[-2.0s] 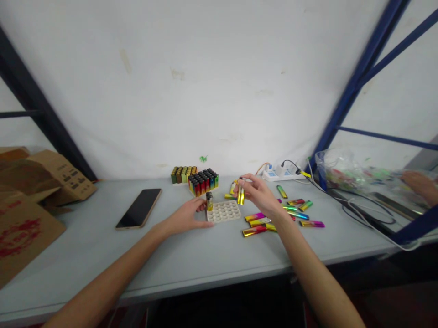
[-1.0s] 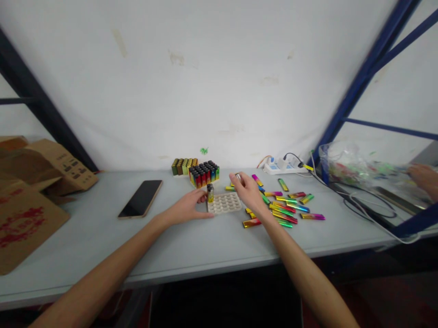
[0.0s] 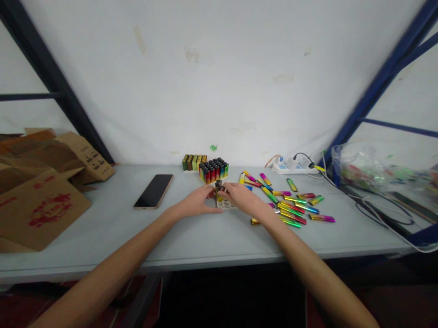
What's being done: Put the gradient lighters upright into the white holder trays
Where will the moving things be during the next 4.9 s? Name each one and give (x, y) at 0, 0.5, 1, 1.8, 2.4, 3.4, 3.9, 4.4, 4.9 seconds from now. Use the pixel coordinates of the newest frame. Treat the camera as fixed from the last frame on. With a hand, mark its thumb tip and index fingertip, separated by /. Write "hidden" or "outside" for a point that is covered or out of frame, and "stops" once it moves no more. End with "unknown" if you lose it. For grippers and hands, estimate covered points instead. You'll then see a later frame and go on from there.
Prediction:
purple-gold lighter: (250, 177) (250, 177) (252, 172) (251, 208) (243, 215) (249, 186) (240, 184) (225, 192) (220, 196)
right hand: (219, 193)/(222, 192) (249, 178)/(250, 180) (254, 174)/(254, 173) (245, 186)/(246, 184) (239, 219)/(239, 214) (246, 178)/(251, 191) (239, 177)/(234, 181) (219, 192)/(225, 192) (217, 199)/(224, 195)

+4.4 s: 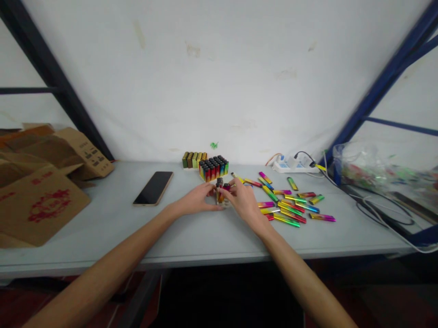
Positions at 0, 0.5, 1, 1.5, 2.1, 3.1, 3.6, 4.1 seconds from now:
red-gold lighter: hidden hidden (287, 204) (287, 204) (287, 194) (260, 181) (249, 180) (240, 180)
right hand: (219, 190)/(225, 189) (217, 197)/(224, 193) (280, 183)/(279, 183) (291, 209)/(290, 205) (287, 205)/(286, 199) (255, 170)/(253, 180) unknown

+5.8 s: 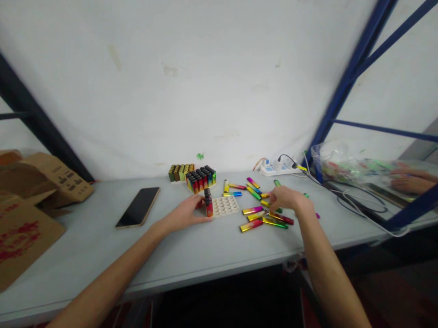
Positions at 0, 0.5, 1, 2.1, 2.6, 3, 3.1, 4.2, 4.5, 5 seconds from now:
white holder tray: (223, 206) (223, 206) (223, 206) (222, 214) (222, 215) (222, 216) (221, 214) stops
green-gold lighter: (269, 204) (254, 187) (240, 182) (226, 193) (218, 199) (216, 201) (215, 199) (213, 196) stops
purple-gold lighter: (253, 183) (253, 183) (253, 183) (253, 183) (253, 183) (253, 183) (253, 183) (251, 178) (246, 173) (248, 182)
right hand: (273, 209)/(272, 207) (252, 189)/(254, 189) (236, 178)/(240, 186) (222, 189)/(229, 197) (218, 204)/(223, 205) (220, 204)/(222, 199) (227, 200)/(227, 195) (250, 180)/(250, 180) (241, 174)/(240, 173) (246, 173)/(249, 187)

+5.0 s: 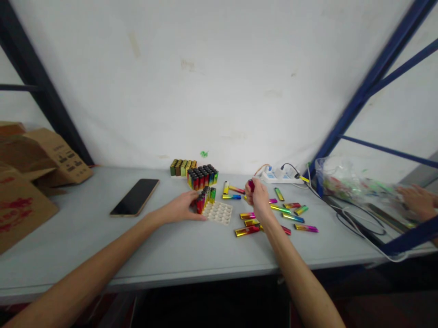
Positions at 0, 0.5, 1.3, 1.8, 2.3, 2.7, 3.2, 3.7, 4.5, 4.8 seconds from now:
purple-gold lighter: (250, 186) (235, 189) (212, 196) stops
green-gold lighter: (279, 194) (279, 194) (279, 194) (279, 194) (279, 194) (279, 194) (269, 181) (253, 177) (242, 185) (224, 198)
red-gold lighter: (292, 206) (292, 206) (292, 206) (292, 206) (277, 201) (269, 198) stops
purple-gold lighter: (272, 200) (272, 200) (272, 200) (272, 200) (272, 200) (265, 198) (259, 198) stops
green-gold lighter: (281, 209) (281, 209) (281, 209) (275, 208) (270, 208) (267, 207) stops
purple-gold lighter: (306, 228) (306, 228) (306, 228) (306, 228) (292, 221) (283, 217) stops
blue-gold lighter: (294, 218) (294, 218) (294, 218) (289, 216) (285, 214) (281, 212) stops
green-gold lighter: (301, 210) (301, 210) (301, 210) (301, 210) (288, 205) (279, 202) stops
right hand: (250, 177)/(251, 191) (234, 180)/(230, 181) (210, 200)/(213, 196) (255, 187)/(256, 184) (284, 212)/(279, 204) (281, 190)/(279, 191) (266, 186)/(265, 184) (248, 177)/(246, 183) (237, 182)/(237, 190) (222, 190)/(226, 198)

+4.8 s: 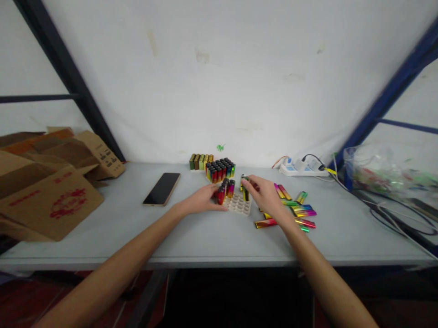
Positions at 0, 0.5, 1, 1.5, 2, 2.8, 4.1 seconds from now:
green-gold lighter: (245, 189) (231, 191) (230, 191) (230, 191) (230, 191) (230, 191) hidden
red-gold lighter: (285, 192) (285, 192) (284, 186) (284, 179) (283, 173) (255, 176) (228, 195)
right hand: (242, 181)/(245, 189) (228, 193)/(232, 195) (272, 181)/(272, 183) (279, 178)/(280, 179) (272, 167)/(276, 180) (255, 175)/(251, 180) (237, 192)/(242, 195)

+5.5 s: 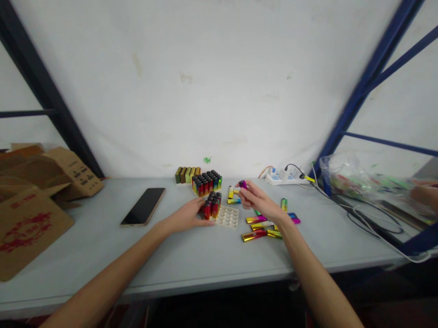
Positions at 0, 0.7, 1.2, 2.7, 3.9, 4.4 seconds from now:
purple-gold lighter: (244, 186) (248, 193) (238, 194) (215, 213) stops
right hand: (241, 190)/(238, 192) (240, 191)/(247, 201) (232, 195)/(234, 201) (264, 210)/(261, 207) (248, 184)/(248, 192) (244, 185)/(252, 199)

